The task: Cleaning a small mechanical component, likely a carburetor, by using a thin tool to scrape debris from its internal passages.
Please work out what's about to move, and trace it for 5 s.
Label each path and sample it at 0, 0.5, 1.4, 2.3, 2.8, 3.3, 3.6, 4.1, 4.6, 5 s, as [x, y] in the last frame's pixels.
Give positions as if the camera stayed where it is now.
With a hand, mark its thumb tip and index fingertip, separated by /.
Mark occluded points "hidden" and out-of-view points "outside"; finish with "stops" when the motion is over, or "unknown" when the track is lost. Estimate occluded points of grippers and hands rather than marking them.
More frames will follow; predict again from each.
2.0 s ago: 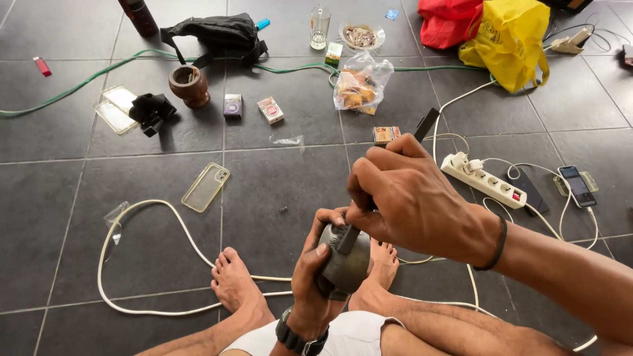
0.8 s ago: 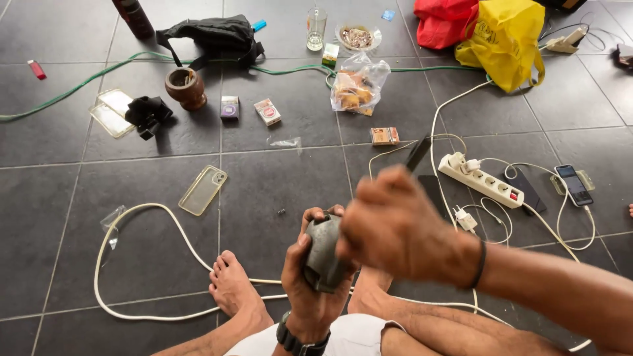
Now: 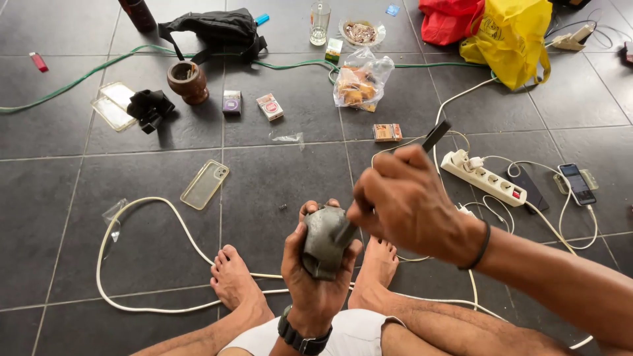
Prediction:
gray metal mechanical housing: [325, 242] [322, 239] [329, 247] [331, 255] [328, 257] [329, 258] [331, 256] [336, 260] [336, 254] [337, 248]
thin black cleaning brush: [393, 182] [379, 213] [381, 197] [395, 180] [382, 212] [377, 245] [389, 209] [385, 214] [392, 196] [387, 188]
left hand: [305, 225]/[313, 214] [300, 222]/[310, 210] [313, 233]/[320, 221] [312, 248]/[321, 233] [310, 255]/[319, 236] [315, 259]/[324, 240] [318, 259]/[326, 239] [328, 265]/[328, 243] [310, 256]/[327, 240] [315, 247]/[326, 223]
right hand: [354, 191]/[365, 202] [333, 235]/[355, 240] [346, 211]/[356, 216] [364, 191]/[375, 197] [350, 231]/[362, 239] [339, 272]/[363, 278] [354, 230]/[368, 242] [351, 229]/[368, 242] [351, 217]/[367, 224] [374, 175]/[381, 172]

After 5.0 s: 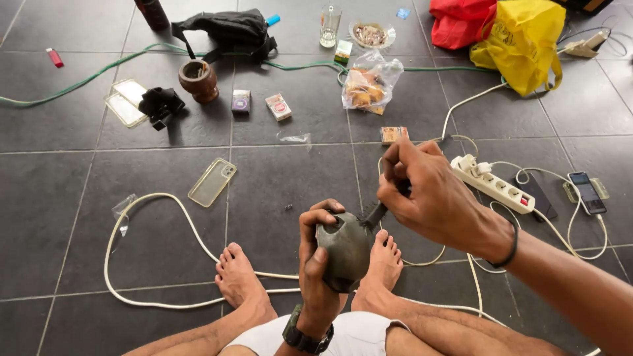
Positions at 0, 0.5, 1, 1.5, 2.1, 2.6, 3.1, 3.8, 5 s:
gray metal mechanical housing: [343, 251] [353, 232] [363, 225] [369, 221] [324, 230] [313, 237] [315, 241] [324, 246] [322, 248]
thin black cleaning brush: [396, 193] [405, 191] [422, 208] [402, 213] [371, 233] [351, 260] [343, 263] [377, 210] [376, 218]
left hand: [322, 249]/[334, 225] [329, 220]/[347, 196] [328, 192]/[367, 179] [325, 200]/[354, 176] [307, 227]/[310, 201] [295, 237]/[300, 216] [299, 241]/[306, 220] [310, 243]/[315, 225] [308, 248]/[314, 229]
right hand: [383, 180]/[390, 177] [394, 194]/[391, 193] [413, 211]/[408, 194] [357, 256]/[375, 181] [359, 236]/[349, 218] [342, 269]/[332, 252] [340, 275]/[335, 259] [352, 234]/[351, 231] [350, 235]/[341, 243]

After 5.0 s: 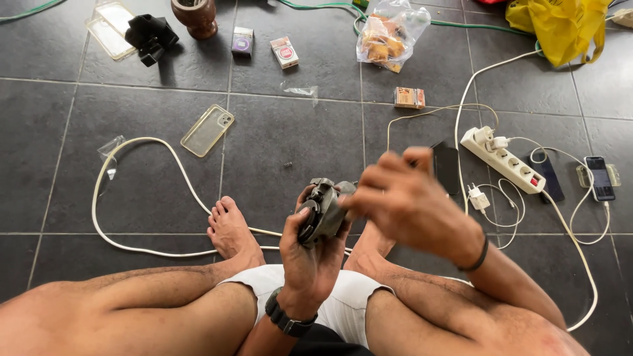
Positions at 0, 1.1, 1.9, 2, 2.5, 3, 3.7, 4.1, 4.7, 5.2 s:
thin black cleaning brush: [386, 183] [376, 188] [377, 189] [389, 172] [375, 187] [363, 201] [385, 176] [373, 191] [368, 201] [375, 190]
right hand: [355, 199]/[344, 207] [339, 209]/[335, 217] [342, 216]/[338, 219] [355, 196]/[355, 198] [341, 212]/[336, 215] [330, 225]/[329, 230] [354, 198]/[348, 198] [339, 215]/[339, 218] [336, 227]/[332, 230] [336, 220]/[333, 220]

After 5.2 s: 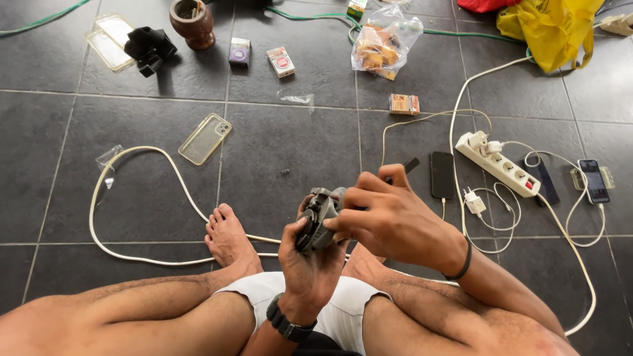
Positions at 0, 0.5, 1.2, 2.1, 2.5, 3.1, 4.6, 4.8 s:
gray metal mechanical housing: [316, 220] [324, 217] [331, 176] [352, 148] [362, 154] [372, 167] [365, 187] [359, 187]
thin black cleaning brush: [370, 198] [442, 183] [391, 171] [441, 185] [498, 131] [474, 106] [487, 100] [467, 133]
left hand: [306, 218]/[314, 199] [308, 216]/[316, 196] [317, 167]/[328, 149] [328, 139]/[341, 122] [335, 144]/[353, 137] [350, 146]/[366, 113] [343, 166]/[367, 138] [338, 165]/[365, 141]
right hand: [333, 228]/[330, 228] [437, 178]/[439, 178] [374, 183]/[378, 167] [437, 184]/[443, 183] [492, 132]/[494, 128] [387, 132]/[408, 136] [392, 138]/[399, 126] [378, 177]/[385, 187]

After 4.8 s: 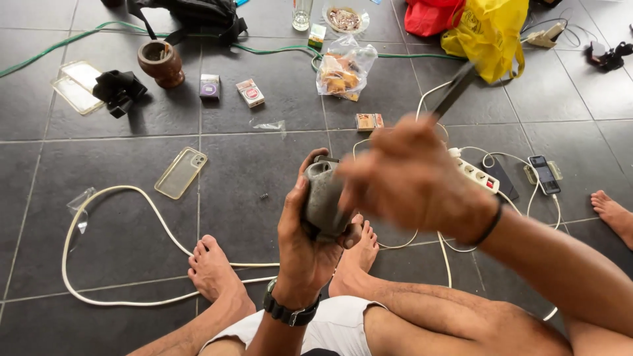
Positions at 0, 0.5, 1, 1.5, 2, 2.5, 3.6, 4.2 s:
gray metal mechanical housing: [324, 198] [321, 191] [318, 194] [324, 201] [307, 204] [309, 202] [128, 293] [126, 311]
thin black cleaning brush: [408, 141] [379, 195] [387, 183] [428, 138] [402, 155] [372, 199] [119, 224] [86, 193]
left hand: [303, 180]/[326, 156] [293, 177]/[315, 154] [291, 181]/[311, 154] [296, 184]/[317, 158] [277, 187]/[297, 159] [277, 189]/[300, 161] [61, 305]/[95, 236] [63, 322]/[94, 254]
right hand: [339, 187]/[346, 195] [326, 247]/[322, 235] [334, 230]/[325, 234] [340, 182]/[356, 172] [327, 206]/[331, 210] [319, 258]/[317, 249] [49, 331]/[104, 330] [38, 323]/[89, 283]

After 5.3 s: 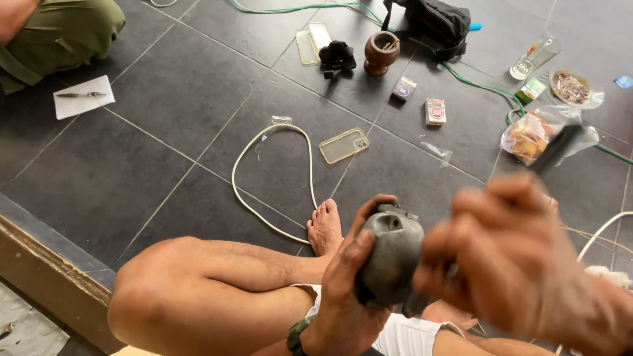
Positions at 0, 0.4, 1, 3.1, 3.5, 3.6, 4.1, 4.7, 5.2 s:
gray metal mechanical housing: [389, 256] [426, 268] [492, 309] [511, 318] [505, 317] [501, 314] [501, 320] [497, 315] [487, 314]
thin black cleaning brush: [500, 212] [558, 221] outside hidden hidden outside outside [615, 347] [631, 334]
left hand: [369, 231]/[391, 198] [415, 240]/[437, 217] [486, 280]/[506, 267] [507, 293]/[522, 275] [497, 291]/[514, 271] [494, 291]/[511, 270] [496, 296]/[511, 275] [493, 290]/[512, 274] [484, 285]/[505, 271]
right hand: [414, 255]/[435, 253] [463, 245]/[481, 243] [554, 288]/[579, 296] unknown

